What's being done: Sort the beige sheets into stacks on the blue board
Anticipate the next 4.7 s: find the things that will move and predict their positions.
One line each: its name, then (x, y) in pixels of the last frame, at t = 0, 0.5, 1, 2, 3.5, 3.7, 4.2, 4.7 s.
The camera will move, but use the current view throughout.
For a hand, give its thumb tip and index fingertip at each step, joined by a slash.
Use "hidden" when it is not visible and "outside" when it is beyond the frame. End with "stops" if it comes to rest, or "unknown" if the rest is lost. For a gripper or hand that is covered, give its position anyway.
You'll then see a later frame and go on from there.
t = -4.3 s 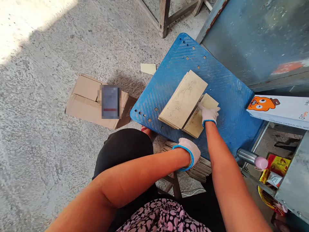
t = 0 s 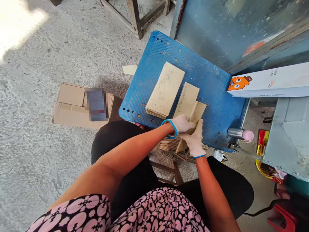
beige rectangular sheet: (192, 125) (192, 107) (187, 103) stops
beige rectangular sheet: hidden hidden hidden hidden (172, 159) (174, 158) (193, 139) (195, 129)
left hand: (195, 125)/(190, 129) (177, 149)/(180, 144) (181, 152)/(184, 148) (178, 137)/(181, 135) (173, 143)/(176, 142) (172, 150)/(172, 145) (191, 135)/(191, 138) (192, 123)/(189, 127)
right hand: (180, 132)/(200, 119) (182, 108)/(200, 101) (177, 104)/(199, 100) (187, 137)/(186, 137) (174, 160)/(173, 161) (182, 157)/(180, 159) (217, 125)/(217, 123) (182, 135)/(205, 126)

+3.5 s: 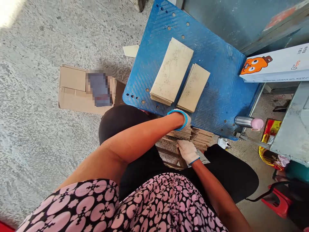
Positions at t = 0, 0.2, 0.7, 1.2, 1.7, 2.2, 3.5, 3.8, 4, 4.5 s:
beige rectangular sheet: (177, 144) (179, 144) (201, 125) (203, 115) (204, 94) (196, 88) (193, 88) stops
left hand: (178, 128)/(181, 128) (178, 135)/(177, 131) (198, 121)/(197, 125) (199, 108)/(195, 113) (194, 115)/(190, 113) unknown
right hand: (178, 145)/(177, 146) (187, 143)/(184, 144) (227, 111)/(227, 108) (188, 121)/(211, 113) (192, 100)/(210, 95) (187, 88)/(207, 85) (191, 78)/(212, 78) (187, 75)/(211, 73) (187, 75)/(211, 72) (187, 74)/(210, 70)

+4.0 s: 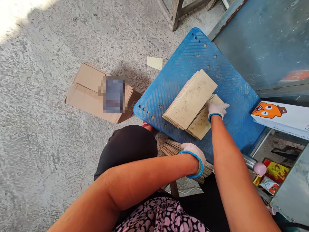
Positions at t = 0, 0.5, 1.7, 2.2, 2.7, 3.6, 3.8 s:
beige rectangular sheet: hidden hidden hidden (176, 169) (175, 167) (214, 157) (214, 154)
left hand: (196, 164)/(197, 163) (195, 165)/(197, 164) (192, 158)/(197, 153) unknown
right hand: (203, 102)/(225, 105) (203, 101)/(225, 103) (179, 171)/(178, 165) (176, 171)/(175, 171) (174, 169)/(172, 168) (221, 159)/(240, 153) (195, 156)/(221, 151)

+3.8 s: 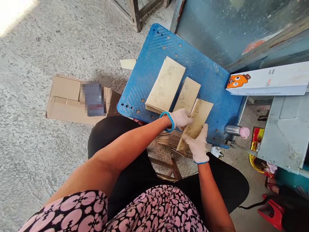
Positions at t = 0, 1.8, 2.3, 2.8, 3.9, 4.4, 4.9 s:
beige rectangular sheet: (195, 126) (188, 99) stops
beige rectangular sheet: hidden hidden hidden hidden (173, 153) (171, 152) (180, 148)
right hand: (183, 135)/(204, 124) (178, 99)/(195, 96) (181, 95)/(194, 91) (184, 143)/(183, 144) (174, 155)/(174, 155) (170, 156)/(170, 157) unknown

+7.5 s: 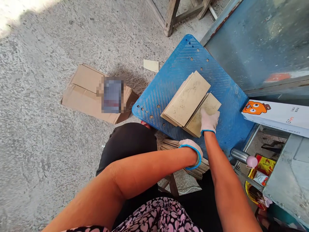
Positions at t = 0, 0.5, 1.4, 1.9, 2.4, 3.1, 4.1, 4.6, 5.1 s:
beige rectangular sheet: hidden hidden hidden hidden hidden (176, 166) (206, 155) (207, 142) (217, 122)
right hand: (200, 110)/(217, 111) (203, 99)/(223, 105) (201, 97)/(221, 102) (213, 121)/(211, 121) (180, 166)/(179, 162) (176, 169)/(175, 170) (238, 155)/(238, 148) (194, 146)/(214, 139) (206, 122)/(215, 121)

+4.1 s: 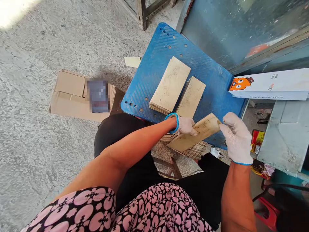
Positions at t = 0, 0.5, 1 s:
beige rectangular sheet: (196, 133) (196, 122) (202, 101)
left hand: (195, 136)/(192, 137) (201, 122)/(193, 125) (193, 124)/(188, 121)
right hand: (222, 126)/(223, 120) (185, 129)/(203, 119) (192, 104)/(202, 103)

